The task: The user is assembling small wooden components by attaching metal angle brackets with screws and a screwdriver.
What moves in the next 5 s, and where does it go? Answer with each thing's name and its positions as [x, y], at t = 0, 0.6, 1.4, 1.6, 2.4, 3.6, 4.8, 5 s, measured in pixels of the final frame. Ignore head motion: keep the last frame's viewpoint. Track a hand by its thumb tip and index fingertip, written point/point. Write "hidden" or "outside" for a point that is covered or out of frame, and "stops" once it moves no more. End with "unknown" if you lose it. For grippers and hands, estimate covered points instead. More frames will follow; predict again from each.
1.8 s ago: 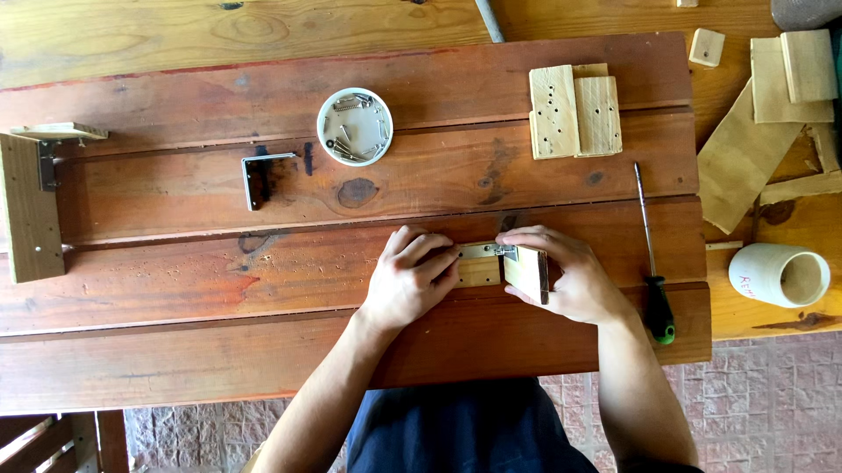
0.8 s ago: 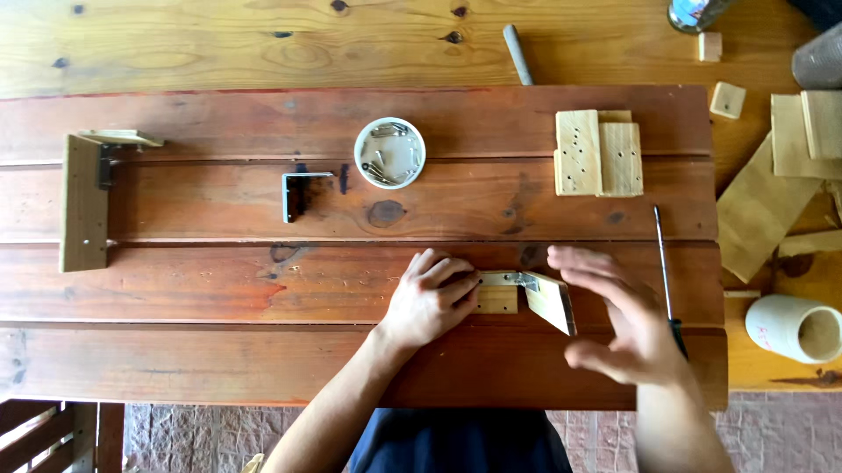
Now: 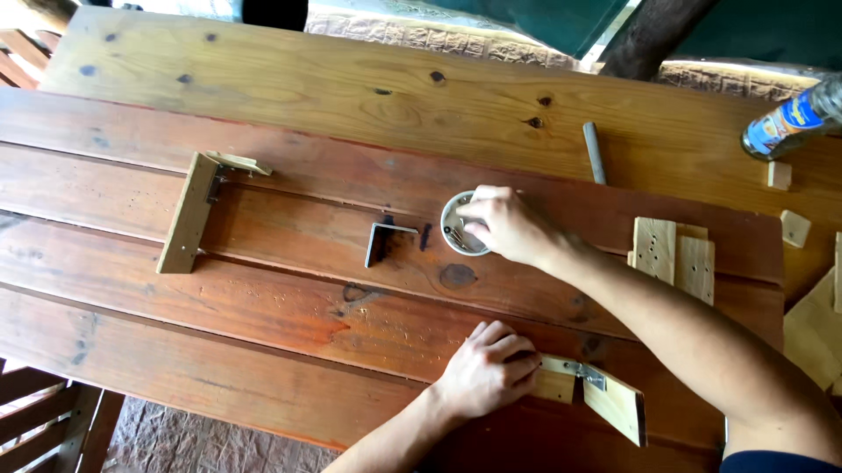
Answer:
small metal screw: hidden [538, 299] [653, 379] [610, 345] [567, 367] stops
right hand: [466, 227]/[456, 212] [544, 309]/[538, 299] [648, 401]/[651, 403] [616, 343]/[611, 337] [573, 366]/[562, 369] [572, 369]/[568, 367] [572, 384]/[614, 347] [579, 379]/[604, 348]

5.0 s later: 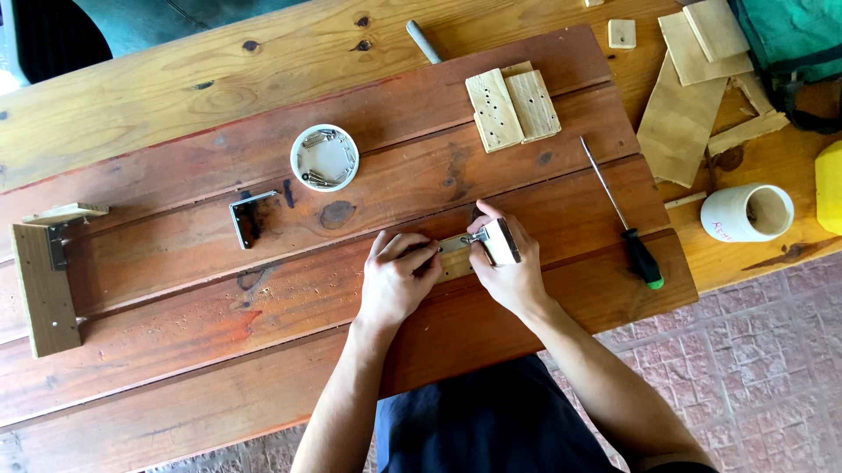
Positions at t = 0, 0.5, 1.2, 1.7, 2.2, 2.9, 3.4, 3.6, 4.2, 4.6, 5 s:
L-shaped wooden assembly with metal bracket: [475, 247] [478, 243] [477, 244] [477, 243] [476, 244] [476, 246] [476, 254] [479, 256] [516, 253] [505, 228] [474, 221]
screwdriver with black and green handle: [626, 226] [626, 226] [626, 226] [626, 226] [626, 226] [626, 226] [626, 226] [626, 226] [626, 226] [663, 224] [643, 222]
left hand: [435, 251]/[439, 246] [433, 250]/[439, 245] [437, 252]/[439, 246] [435, 252]/[439, 245] [436, 251]/[438, 244] [434, 251]/[439, 240] [450, 246]/[443, 233] [453, 246]/[446, 248] [496, 246]/[493, 246] [496, 217]/[492, 213] [452, 226]/[449, 219]
right hand: [479, 246]/[478, 205] [470, 240]/[468, 215] [464, 241]/[466, 218] [466, 239]/[464, 217] [469, 242]/[463, 220] [474, 275]/[480, 202] [475, 282]/[473, 232] [479, 287]/[478, 237] [526, 282]/[532, 224] [618, 247]/[643, 223] [633, 250]/[631, 229]

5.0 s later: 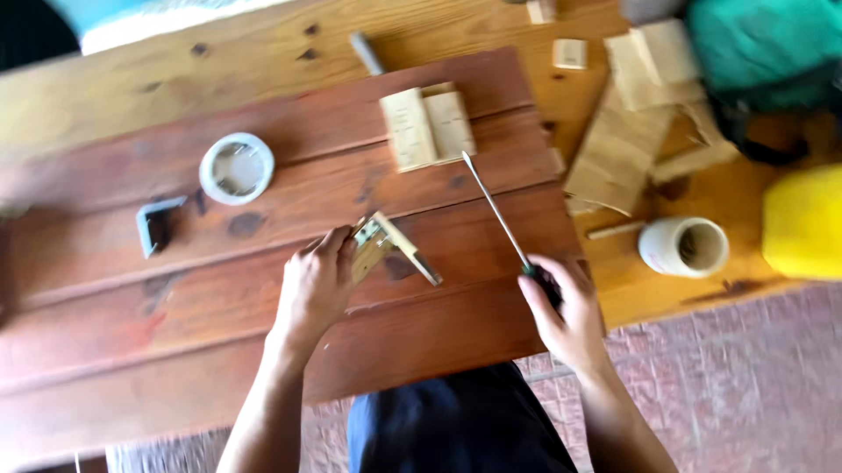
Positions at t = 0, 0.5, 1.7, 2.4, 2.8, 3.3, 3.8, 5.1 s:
L-shaped wooden assembly with metal bracket: [378, 239] [338, 246] [345, 249] [346, 249] [347, 252] [345, 255] stops
screwdriver with black and green handle: [521, 255] [429, 317] [424, 318] [433, 317] [425, 322] [446, 309] [435, 307] [439, 314]
left hand: [352, 243]/[354, 235] [309, 269]/[310, 251] [319, 277]/[308, 246] [320, 276]/[310, 245] [321, 278]/[312, 248] [319, 278]/[314, 252] [324, 264]/[315, 248] [321, 264]/[307, 251]
right hand: [525, 280]/[526, 258] [432, 340]/[427, 320] [425, 342]/[417, 334] [441, 342]/[430, 321] [420, 360]/[418, 330] [442, 348]/[445, 313] [440, 336]/[435, 307] [444, 337]/[436, 319]

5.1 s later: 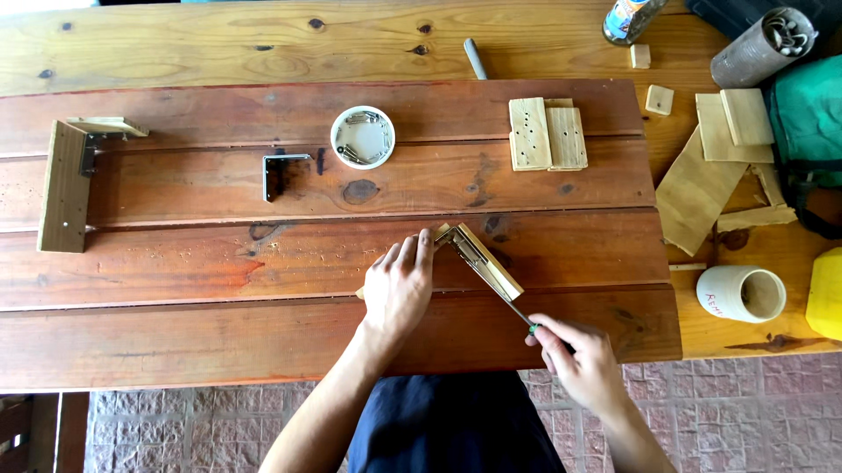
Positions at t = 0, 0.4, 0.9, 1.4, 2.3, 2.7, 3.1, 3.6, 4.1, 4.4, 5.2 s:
L-shaped wooden assembly with metal bracket: [455, 239] [454, 241] [456, 244] [454, 245] [454, 245] [453, 241] [459, 232] [493, 235] [477, 238] [475, 230] [461, 220]
screwdriver with black and green handle: [521, 317] [519, 316] [520, 321] [511, 320] [514, 316] [513, 309] [556, 322] [584, 270] stops
left hand: [433, 245]/[425, 231] [433, 246]/[427, 231] [416, 263]/[427, 233] [428, 253]/[428, 235] [432, 251]/[428, 235] [420, 254]/[424, 232] [428, 241]/[430, 227] [468, 238]/[471, 219] [430, 257]/[422, 237] [444, 246]/[426, 230] [439, 244]/[428, 236]
right hand: [541, 337]/[528, 319] [524, 343]/[527, 316] [535, 351]/[528, 323] [530, 350]/[522, 323] [522, 343]/[523, 318] [530, 331]/[513, 318] [571, 356]/[559, 334] [584, 284]/[589, 268] [583, 262]/[579, 246] [498, 228]/[487, 216] [356, 151]/[355, 150]

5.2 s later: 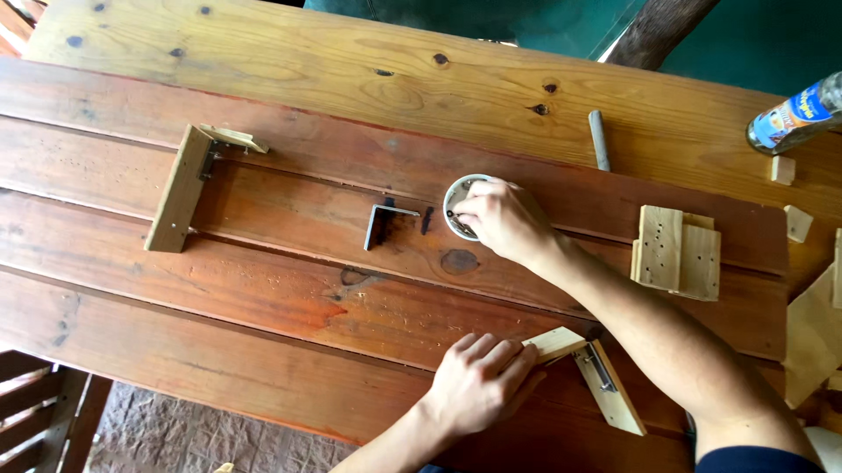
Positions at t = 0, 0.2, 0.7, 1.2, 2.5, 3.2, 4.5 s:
L-shaped wooden assembly with metal bracket: [576, 348] [579, 350] [585, 358] [587, 357] [571, 345] [560, 332] [573, 329]
small metal screw: [455, 214] [479, 217] [652, 417] [600, 432] hidden [542, 355] hidden
left hand: [545, 366]/[532, 352] [543, 360]/[535, 355] [538, 362]/[537, 346] [535, 353]/[535, 344] [521, 332]/[523, 320] [515, 325]/[518, 320] [525, 338]/[528, 328]
right hand: [461, 217]/[461, 214] [483, 215]/[484, 216] [656, 415]/[661, 416] [604, 432]/[609, 433] [611, 394]/[614, 396] [544, 363]/[543, 362] [542, 325]/[533, 363]

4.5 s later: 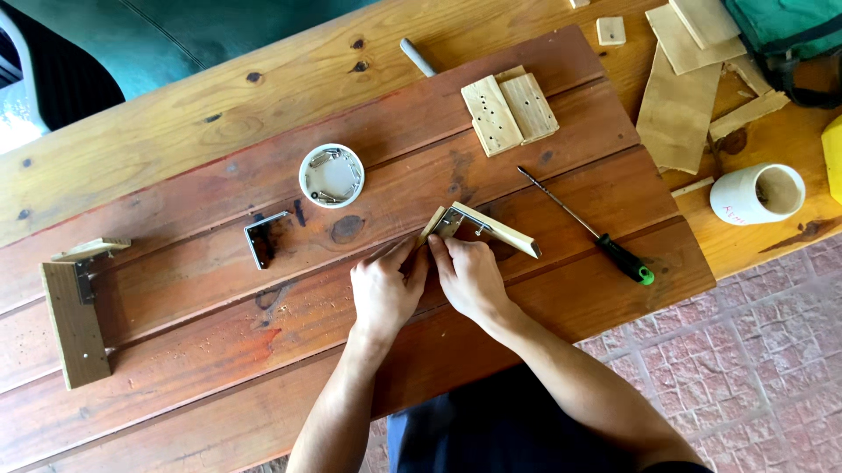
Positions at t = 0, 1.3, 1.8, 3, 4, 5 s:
L-shaped wooden assembly with metal bracket: [453, 219] [482, 216] [457, 226] stops
screwdriver with black and green handle: [595, 234] [597, 241] [540, 303] [525, 307] [526, 324] [522, 314]
small metal screw: hidden [464, 244] [441, 252] stops
left hand: [421, 252]/[420, 243] [447, 244]/[452, 242] [423, 255]/[425, 252] stops
right hand: [433, 234]/[448, 268] [623, 257]/[612, 237] [555, 323]/[546, 301] [540, 338]/[533, 315] [530, 343]/[524, 314] [535, 336]/[522, 310]

